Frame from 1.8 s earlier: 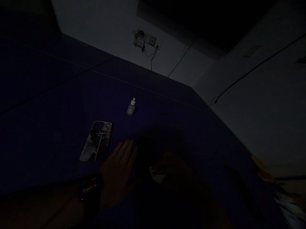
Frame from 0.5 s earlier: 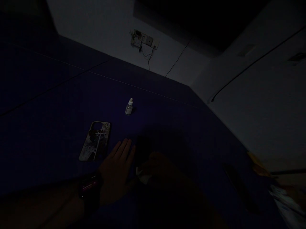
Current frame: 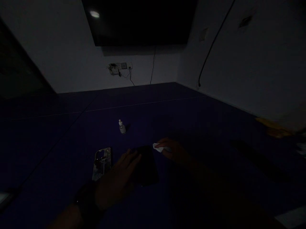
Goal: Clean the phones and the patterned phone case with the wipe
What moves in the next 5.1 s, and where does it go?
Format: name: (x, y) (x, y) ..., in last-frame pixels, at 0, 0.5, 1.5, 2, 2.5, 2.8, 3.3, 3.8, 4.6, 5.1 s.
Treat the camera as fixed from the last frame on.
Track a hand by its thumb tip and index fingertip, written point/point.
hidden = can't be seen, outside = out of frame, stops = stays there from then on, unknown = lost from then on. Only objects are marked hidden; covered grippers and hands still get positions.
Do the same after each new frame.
black smartphone: (146, 166) (146, 167) (136, 170) (137, 170) (137, 170) stops
white wipe: (159, 148) (160, 149) (155, 170) (155, 170) (150, 161) (151, 168) (149, 176) (149, 173) (147, 176) (147, 179)
left hand: (127, 177)/(142, 156) (138, 169)/(150, 152) (128, 184)/(129, 163) (129, 185)/(128, 164) (129, 186)/(128, 164) (130, 187)/(129, 165) stops
right hand: (161, 150)/(155, 149) (157, 152)/(154, 151) (158, 173)/(152, 172) (157, 176)/(152, 173) (152, 166)/(146, 166) (154, 169)/(147, 170) (154, 175)/(146, 178) (156, 176)/(146, 175) (153, 177)/(143, 177) (151, 178)/(142, 180)

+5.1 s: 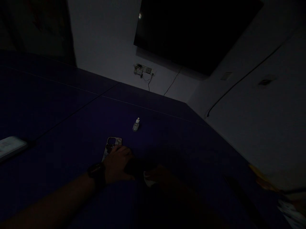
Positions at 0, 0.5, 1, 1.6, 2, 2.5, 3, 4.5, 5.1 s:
black smartphone: (140, 169) (138, 168) (136, 168) (134, 168) (134, 167) (132, 169) (133, 171) (159, 171) (155, 183)
white wipe: (149, 179) (146, 175) (143, 167) (140, 169) (139, 161) (136, 163) (132, 168) (165, 161) (179, 167)
left hand: (134, 182)/(135, 162) (134, 181)/(135, 162) (134, 181)/(134, 162) (135, 180)/(135, 161) (135, 182)/(134, 161) (135, 180)/(133, 161) (133, 179)/(132, 163) (153, 178)/(161, 157) (165, 212)/(159, 167)
right hand: (153, 180)/(144, 178) (151, 177)/(142, 176) (148, 172)/(140, 169) (146, 175)/(137, 171) (144, 166)/(135, 163) (140, 168)/(133, 166) (135, 170)/(129, 170) (157, 185)/(161, 152) (184, 177)/(171, 163)

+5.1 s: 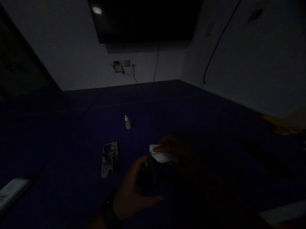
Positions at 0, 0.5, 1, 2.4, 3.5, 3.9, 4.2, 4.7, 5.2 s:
black smartphone: (149, 177) (151, 178) (149, 175) (152, 180) stops
white wipe: (161, 155) (155, 159) (164, 185) (159, 164) (161, 169) (163, 181) (161, 164) (160, 164) (171, 198)
left hand: (164, 201)/(150, 159) (163, 196)/(155, 160) (162, 196)/(154, 161) (163, 202)/(156, 161) (164, 207)/(158, 163) (163, 206)/(157, 162) (165, 207)/(159, 164) (164, 206)/(159, 163) (164, 208)/(158, 166)
right hand: (167, 164)/(153, 152) (158, 168)/(146, 157) (170, 199)/(153, 180) (161, 179)/(149, 162) (165, 188)/(151, 166) (170, 199)/(154, 179) (161, 175)/(151, 159) (162, 182)/(150, 163) (166, 204)/(154, 191)

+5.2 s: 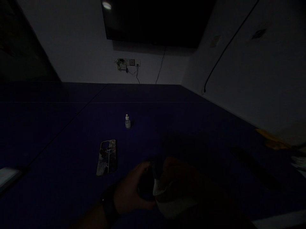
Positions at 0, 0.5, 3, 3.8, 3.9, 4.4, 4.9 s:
white wipe: (168, 200) (163, 178) (160, 173) (160, 164) (161, 169) (160, 164) hidden
right hand: (163, 207)/(151, 192) (167, 200)/(153, 175) (161, 192)/(147, 174) (161, 180)/(148, 162) (164, 185)/(150, 166) (162, 179)/(150, 161) unknown

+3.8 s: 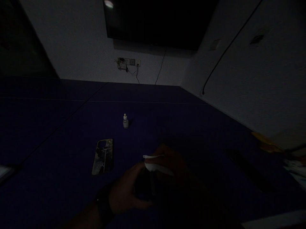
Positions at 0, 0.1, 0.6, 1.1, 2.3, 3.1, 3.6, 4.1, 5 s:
black smartphone: (145, 183) (144, 184) (145, 184) (144, 180) (141, 180) (143, 182) (141, 179) (139, 175) (142, 171)
white wipe: (155, 165) (156, 170) (156, 165) hidden (147, 177) (150, 177) (145, 162) (146, 151) (148, 146)
left hand: (153, 209)/(153, 165) (154, 208)/(154, 166) (154, 208)/(154, 165) (153, 207)/(150, 163) (138, 156)/(143, 152) (139, 157)/(144, 153) unknown

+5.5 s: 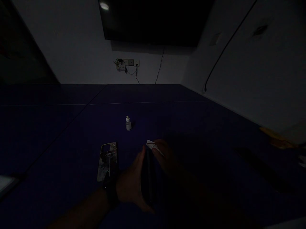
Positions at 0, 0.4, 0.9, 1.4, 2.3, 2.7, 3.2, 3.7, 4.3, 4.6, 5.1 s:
white wipe: (153, 146) (153, 164) (152, 154) (152, 154) (151, 155) (150, 155) (150, 165) (152, 161) (152, 157) (152, 160) (152, 167)
left hand: (154, 224)/(143, 147) (153, 225)/(142, 149) (152, 227)/(145, 149) (155, 224)/(153, 151) (155, 223)/(151, 150) (154, 224)/(151, 149) (151, 228)/(148, 149) stops
right hand: (152, 150)/(147, 148) (154, 172)/(145, 164) (153, 159)/(145, 150) (153, 161)/(145, 153) (153, 163)/(145, 154) (153, 161)/(145, 155) (156, 174)/(146, 165) (156, 168)/(147, 161) (155, 164)/(146, 155) (156, 167)/(147, 160) (158, 175)/(147, 168)

